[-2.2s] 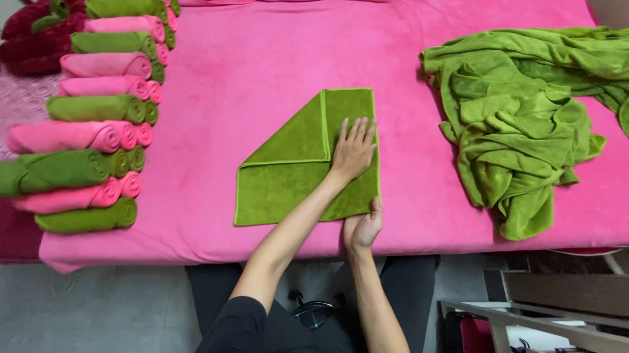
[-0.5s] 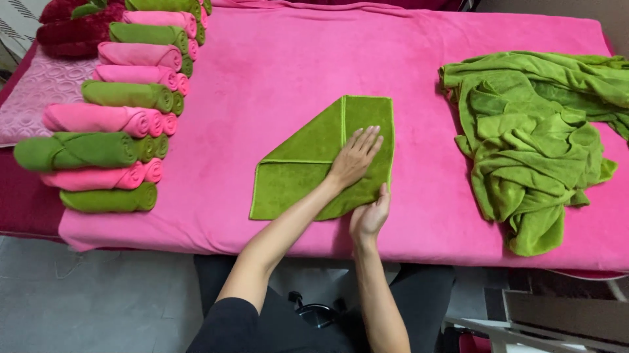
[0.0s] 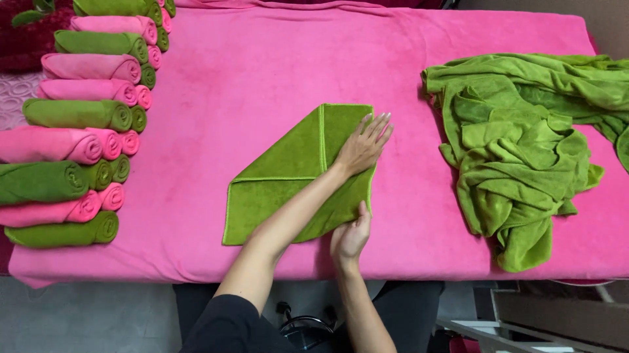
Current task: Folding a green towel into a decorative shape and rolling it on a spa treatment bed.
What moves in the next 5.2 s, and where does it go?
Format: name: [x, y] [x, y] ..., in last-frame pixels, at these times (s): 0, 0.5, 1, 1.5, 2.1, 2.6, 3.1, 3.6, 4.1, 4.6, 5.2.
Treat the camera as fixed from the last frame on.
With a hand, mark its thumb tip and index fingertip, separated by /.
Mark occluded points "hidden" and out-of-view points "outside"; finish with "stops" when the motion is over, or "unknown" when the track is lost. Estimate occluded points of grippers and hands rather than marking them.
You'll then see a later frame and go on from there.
green towel with light green trim: [311, 179] [311, 177] [313, 176] [311, 177] [310, 176] [302, 177] [299, 173] [302, 172] [305, 171] stops
left hand: [381, 144]/[394, 125] [337, 176]/[362, 161] [328, 187]/[336, 167] [381, 156]/[385, 133] [296, 170]/[299, 166] [300, 238]/[292, 232] [286, 240]/[281, 239] [281, 241]/[279, 239] [280, 223]/[275, 217] [294, 145]/[294, 139] [310, 130]/[309, 125]
right hand: [365, 200]/[356, 184] [375, 196]/[365, 180] [373, 202]/[366, 186] [368, 197]/[359, 182] [363, 180]/[354, 162] [328, 140]/[341, 141] [311, 129]/[322, 132] [349, 154]/[347, 142] [365, 148]/[367, 137] [365, 143]/[363, 136] [342, 152]/[342, 142]

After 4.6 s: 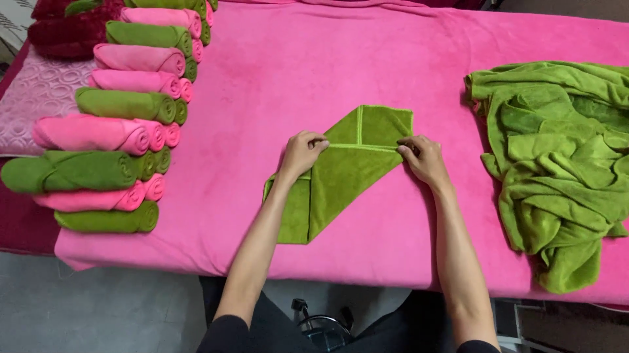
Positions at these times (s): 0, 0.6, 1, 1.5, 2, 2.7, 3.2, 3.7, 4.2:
left hand: [327, 146]/[326, 140] [342, 131]/[342, 126] [408, 119]/[408, 111] [405, 113]/[400, 111] [338, 119]/[335, 120] [319, 148]/[319, 145] stops
right hand: [399, 147]/[397, 140] [374, 156]/[374, 145] [370, 157]/[376, 150] [375, 158]/[388, 150] [377, 153]/[389, 131] [380, 149]/[394, 132] [381, 136]/[395, 124] [390, 134]/[398, 127] [390, 140]/[400, 130]

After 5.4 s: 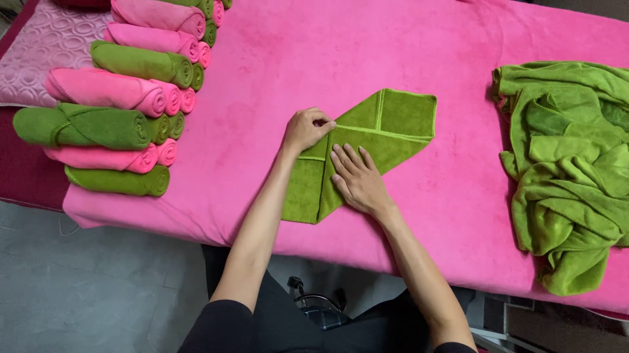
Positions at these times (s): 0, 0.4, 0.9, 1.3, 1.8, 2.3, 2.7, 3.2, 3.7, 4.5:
left hand: [333, 125]/[333, 123] [333, 126]/[333, 123] [333, 126]/[333, 123] [333, 125]/[333, 122] [333, 125]/[333, 122] [333, 126]/[333, 123] [333, 126]/[333, 123] [318, 161]/[319, 152] [324, 188]/[327, 176] [343, 189]/[353, 177]
right hand: [332, 175]/[330, 153] [333, 189]/[328, 165] [331, 196]/[322, 178] [334, 205]/[320, 194] [330, 217]/[319, 201] [338, 211]/[331, 193] [349, 195]/[347, 185] [350, 138]/[345, 124] [347, 138]/[345, 120] [347, 137]/[345, 119]

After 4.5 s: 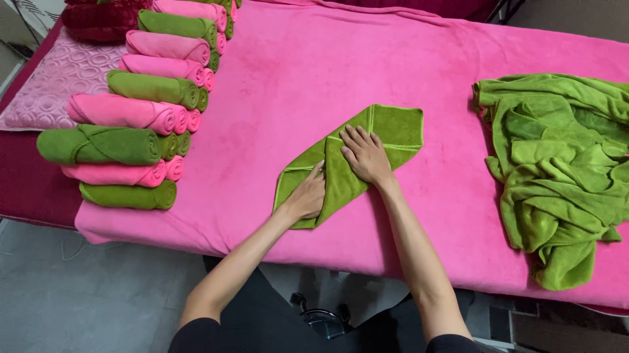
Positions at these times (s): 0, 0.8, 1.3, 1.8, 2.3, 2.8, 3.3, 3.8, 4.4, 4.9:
left hand: [340, 197]/[349, 186] [322, 229]/[325, 218] [322, 195]/[325, 184] [328, 199]/[337, 185] [321, 204]/[343, 185] [318, 208]/[343, 186] [315, 211]/[342, 187] [317, 212]/[328, 201] [328, 225]/[318, 222] [326, 242]/[322, 227]

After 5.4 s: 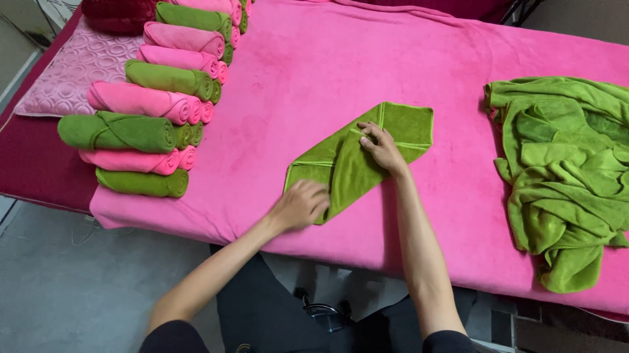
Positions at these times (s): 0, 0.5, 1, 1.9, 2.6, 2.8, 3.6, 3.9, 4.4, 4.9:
left hand: [330, 206]/[331, 198] [329, 166]/[330, 164] [330, 161]/[332, 159] [341, 139]/[348, 136] stops
right hand: [359, 139]/[360, 138] [356, 135]/[358, 135] [355, 134]/[357, 129] [362, 171]/[361, 153] [341, 195]/[337, 173] [341, 194]/[339, 173] [333, 218]/[331, 195] [335, 221]/[332, 205] [332, 236]/[326, 216] [355, 206]/[356, 185]

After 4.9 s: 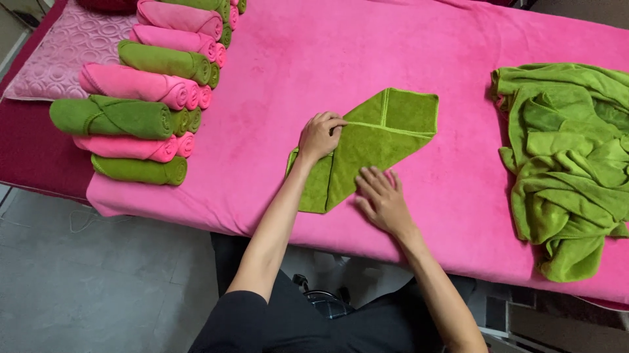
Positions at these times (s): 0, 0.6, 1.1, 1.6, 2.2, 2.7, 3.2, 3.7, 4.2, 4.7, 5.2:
right hand: [354, 196]/[356, 176] [377, 174]/[379, 165] [396, 149]/[401, 135] [414, 134]/[424, 123] [344, 188]/[344, 166] [341, 174]/[339, 157] [335, 191]/[333, 164] [332, 211]/[329, 180] [332, 227]/[327, 197] [333, 236]/[322, 207] [332, 246]/[320, 213]

